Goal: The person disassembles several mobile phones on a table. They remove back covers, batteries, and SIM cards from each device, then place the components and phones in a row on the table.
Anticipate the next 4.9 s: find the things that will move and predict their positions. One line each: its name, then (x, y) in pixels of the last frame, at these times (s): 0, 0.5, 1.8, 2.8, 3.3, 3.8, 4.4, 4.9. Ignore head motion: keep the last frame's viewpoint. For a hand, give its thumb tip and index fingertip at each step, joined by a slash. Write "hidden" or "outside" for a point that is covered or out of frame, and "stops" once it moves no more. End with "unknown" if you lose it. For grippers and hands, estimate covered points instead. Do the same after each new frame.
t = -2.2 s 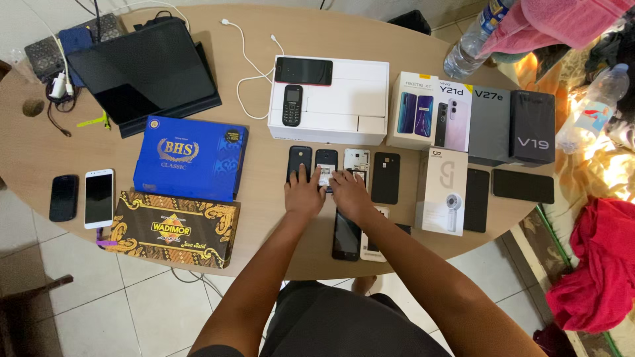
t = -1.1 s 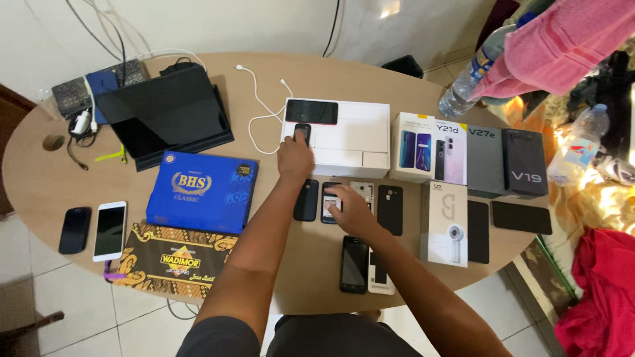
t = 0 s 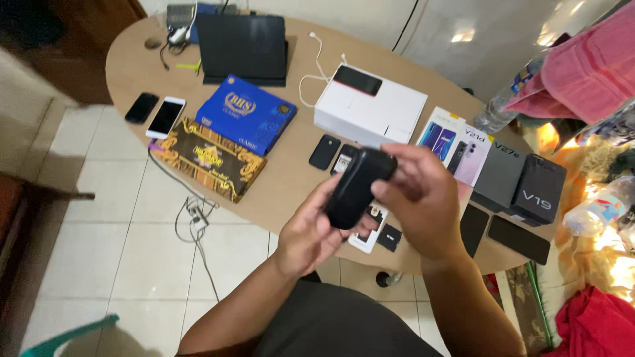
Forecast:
black Samsung keypad phone: (358, 188) (346, 183) (305, 171) (316, 203) (317, 206) (319, 207) (321, 211) (325, 196)
left hand: (331, 223)/(352, 177) (353, 204)/(337, 158) (301, 157)/(318, 167) (317, 179)/(328, 189) (317, 182)/(327, 194) (322, 184)/(331, 195) (330, 188)/(338, 198) (326, 180)/(337, 185)
right hand: (378, 186)/(384, 151) (362, 185)/(340, 182) (310, 154)/(323, 145) (325, 169)/(331, 171) (325, 171)/(329, 172) (330, 174)/(332, 173) (326, 181)/(328, 184) (339, 164)/(340, 165)

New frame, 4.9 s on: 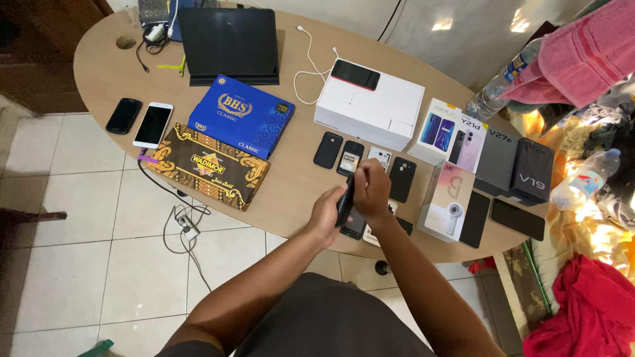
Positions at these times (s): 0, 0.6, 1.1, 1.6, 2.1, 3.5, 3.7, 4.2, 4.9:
black Samsung keypad phone: (346, 201) (341, 196) (341, 193) (342, 189) (341, 182) (337, 181) (338, 179) (338, 176) (330, 180)
left hand: (342, 185)/(353, 189) (332, 178)/(350, 173) (333, 177)/(351, 175) (334, 179)/(351, 172) (329, 181)/(346, 172) (325, 183)/(337, 180) (324, 180)/(337, 177) (326, 173)/(341, 178) (320, 183)/(328, 173)
right hand: (359, 169)/(359, 170) (346, 167)/(356, 169) (343, 169)/(352, 168) (357, 165)/(356, 163) (329, 197)/(358, 179) (337, 182)/(343, 173) (339, 173)/(344, 165) (337, 171)/(339, 166) (340, 166)/(344, 154)

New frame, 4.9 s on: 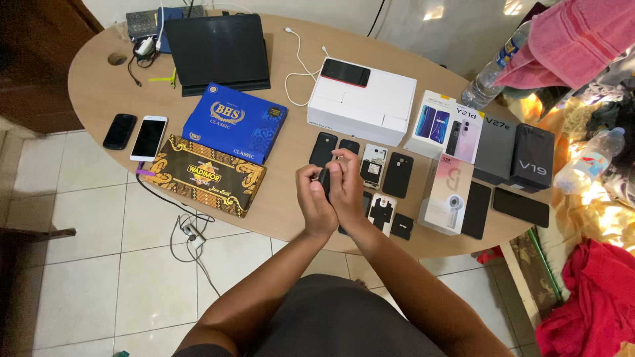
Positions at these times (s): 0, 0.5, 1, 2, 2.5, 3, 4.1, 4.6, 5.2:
black Samsung keypad phone: (324, 179) (328, 184) (332, 181) (340, 183) (341, 185) (346, 197) (334, 201) (342, 190) (345, 201)
left hand: (314, 182)/(322, 172) (319, 187)/(329, 173) (323, 180)/(333, 167) (333, 176)/(348, 183) (335, 172)/(349, 176) (340, 184)/(352, 191) (334, 177)/(347, 183) (338, 184)/(351, 175) (341, 195)/(355, 187)
right hand: (334, 164)/(338, 152) (339, 163)/(341, 154) (345, 165)/(349, 154) (347, 164)/(345, 174) (349, 168)/(345, 176) (368, 156)/(361, 170) (336, 186)/(340, 183) (343, 167)/(358, 161) (353, 159)/(359, 172)

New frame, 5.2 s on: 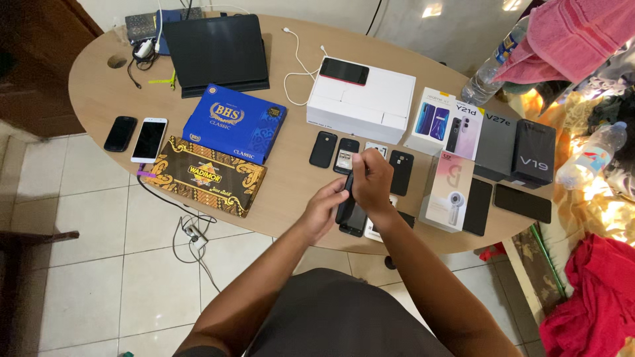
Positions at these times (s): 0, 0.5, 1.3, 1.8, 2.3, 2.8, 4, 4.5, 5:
black Samsung keypad phone: (346, 196) (339, 176) (336, 177) (324, 163) (315, 173) (315, 204) (301, 210) (308, 215) (311, 218)
black keypad phone back cover: hidden hidden hidden (330, 168) (347, 192) (349, 189) (335, 183) stops
small black and silver Samsung battery: hidden hidden hidden hidden (315, 169) hidden hidden (307, 220) (308, 222)
left hand: (342, 190)/(356, 182) (329, 176)/(344, 179) (331, 182)/(337, 167) (305, 154)/(319, 144) (304, 151)/(321, 142) (337, 197)/(331, 190) (321, 197)/(314, 193) (317, 199)/(308, 190) (317, 200)/(309, 190)
right hand: (354, 154)/(360, 167) (345, 155)/(347, 157) (348, 157)/(343, 154) (344, 169)/(337, 167) (367, 197)/(367, 191) (378, 185)/(384, 175) (416, 184)/(407, 186) (415, 191)/(402, 196) (380, 181)/(367, 187)

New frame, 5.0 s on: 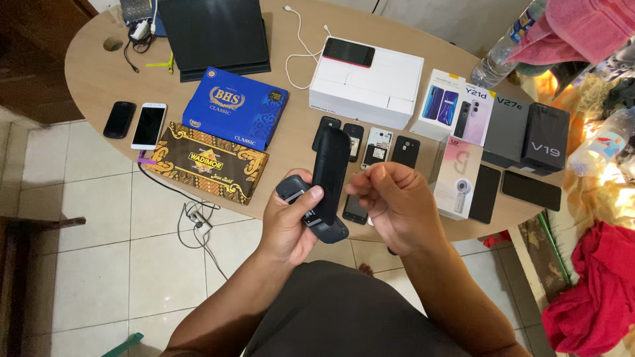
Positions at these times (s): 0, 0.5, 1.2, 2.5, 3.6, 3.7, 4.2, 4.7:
black Samsung keypad phone: (311, 208) (290, 204) (305, 186) (326, 184) (341, 166) (335, 166) (352, 156) (352, 156)
small black and silver Samsung battery: (308, 212) hidden hidden (326, 182) (332, 166) (328, 162) (350, 153) (347, 157)
left hand: (317, 190)/(308, 180) (313, 198)/(299, 188) (323, 177)/(317, 175) (322, 166)/(327, 161) (307, 155)/(304, 143) (306, 138)/(306, 127) (351, 160)/(343, 133) (363, 179)/(341, 139)
right hand: (383, 169)/(368, 176) (390, 159)/(388, 177) (389, 165)/(385, 178) (377, 199)/(375, 207) (366, 181)/(364, 147) (350, 198)/(346, 166) (348, 191)/(349, 172) (349, 190)/(355, 175)

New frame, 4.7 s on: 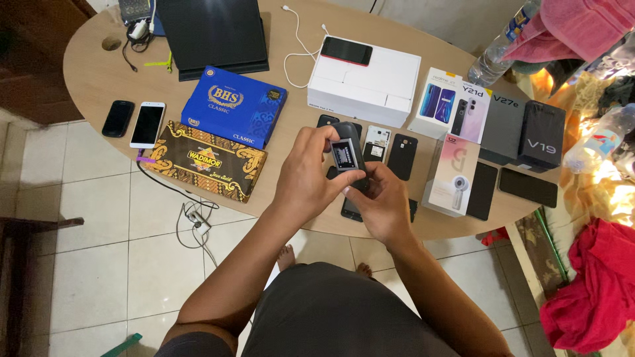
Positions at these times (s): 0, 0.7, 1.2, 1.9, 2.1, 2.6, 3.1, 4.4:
black Samsung keypad phone: (348, 154) (354, 157) (389, 142) (400, 165) (401, 165) (381, 150) (346, 128) (325, 172)
small black and silver Samsung battery: (343, 155) (342, 153) (308, 145) (298, 174) stops
left hand: (359, 176)/(337, 137) (342, 159)/(333, 144) (303, 154)/(293, 156) (297, 179)/(295, 173) (299, 175)/(296, 168) (352, 170)/(374, 157) (350, 166)/(329, 130) (319, 180)/(321, 176)
right hand: (345, 188)/(351, 173) (351, 187)/(353, 169) (405, 168)/(417, 146) (425, 164)/(433, 144) (426, 163)/(433, 142) (401, 133)/(399, 109) (365, 136)/(354, 105) (327, 200)/(327, 179)

